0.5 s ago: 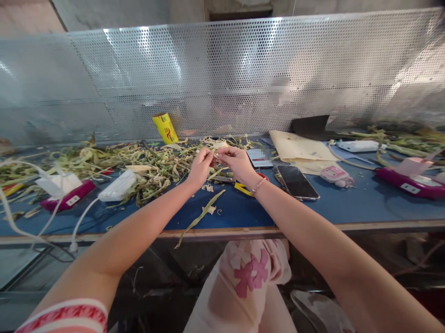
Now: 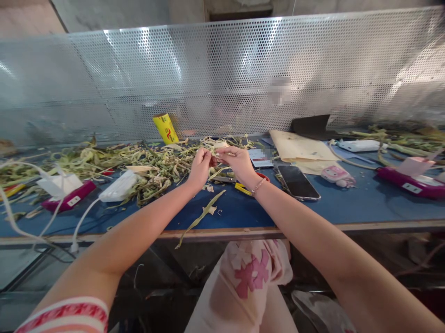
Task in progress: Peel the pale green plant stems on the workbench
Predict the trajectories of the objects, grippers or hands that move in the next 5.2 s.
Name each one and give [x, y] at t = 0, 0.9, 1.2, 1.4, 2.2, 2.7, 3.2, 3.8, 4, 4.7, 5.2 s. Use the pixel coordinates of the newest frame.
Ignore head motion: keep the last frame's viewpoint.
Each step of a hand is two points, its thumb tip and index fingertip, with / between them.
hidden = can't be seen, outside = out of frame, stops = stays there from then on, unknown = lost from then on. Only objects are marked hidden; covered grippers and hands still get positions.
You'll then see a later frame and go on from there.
left hand: [211, 150]/[210, 158] [217, 154]/[215, 162] [215, 152]/[214, 159] [216, 152]/[214, 159] [216, 153]/[214, 159] [220, 156]/[215, 162] [219, 158]/[214, 155] stops
right hand: [217, 154]/[217, 152] [220, 149]/[222, 153] [221, 147]/[220, 151] [221, 146]/[221, 150] [223, 146]/[221, 149] [220, 150]/[222, 145] [221, 149]/[221, 149] [220, 150]/[218, 153] [217, 153]/[217, 153] stops

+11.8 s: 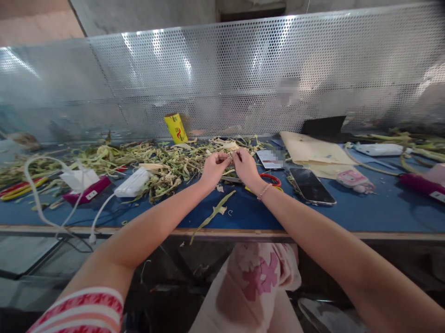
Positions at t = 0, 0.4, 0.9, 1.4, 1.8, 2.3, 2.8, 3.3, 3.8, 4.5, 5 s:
left hand: [233, 159]/[229, 158] [232, 160]/[228, 157] [228, 161]/[224, 160] [232, 163]/[229, 166] [230, 164]/[230, 168] [230, 163]/[230, 165] [228, 162]/[228, 163] [231, 161]/[229, 166] [226, 158]/[225, 163] stops
right hand: [233, 154]/[235, 159] [234, 152]/[235, 157] [229, 156]/[230, 160] [232, 156]/[233, 161] [230, 157]/[231, 163] [232, 154]/[232, 158] [232, 154]/[232, 160] [230, 152]/[230, 157] [224, 160]/[227, 152] [224, 162]/[226, 163] [222, 159]/[222, 162]

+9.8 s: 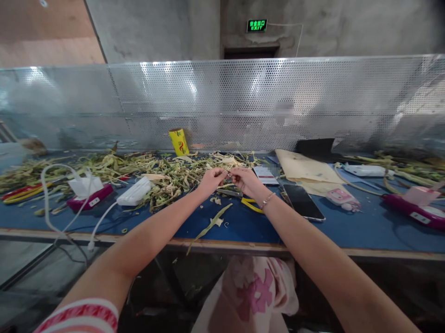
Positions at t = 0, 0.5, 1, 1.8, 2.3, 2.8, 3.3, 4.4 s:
right hand: [229, 171]/[231, 173] [228, 173]/[231, 172] [227, 174]/[229, 171] [227, 167]/[230, 173] [233, 165]/[235, 172] [233, 165]/[237, 170] [232, 166]/[236, 170] [235, 163]/[240, 169]

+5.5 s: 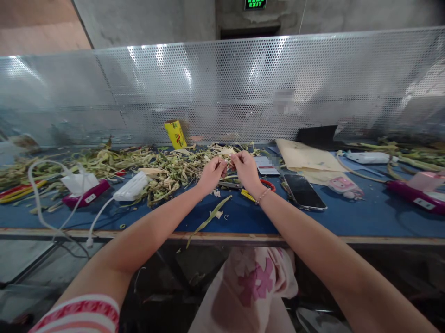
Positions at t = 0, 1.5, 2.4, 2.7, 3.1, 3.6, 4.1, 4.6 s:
right hand: [232, 154]/[234, 161] [224, 167]/[224, 162] [227, 159]/[229, 162] [228, 160]/[231, 163] [226, 160]/[230, 162] [227, 161]/[226, 163] [226, 162]/[226, 166] [228, 167]/[230, 172]

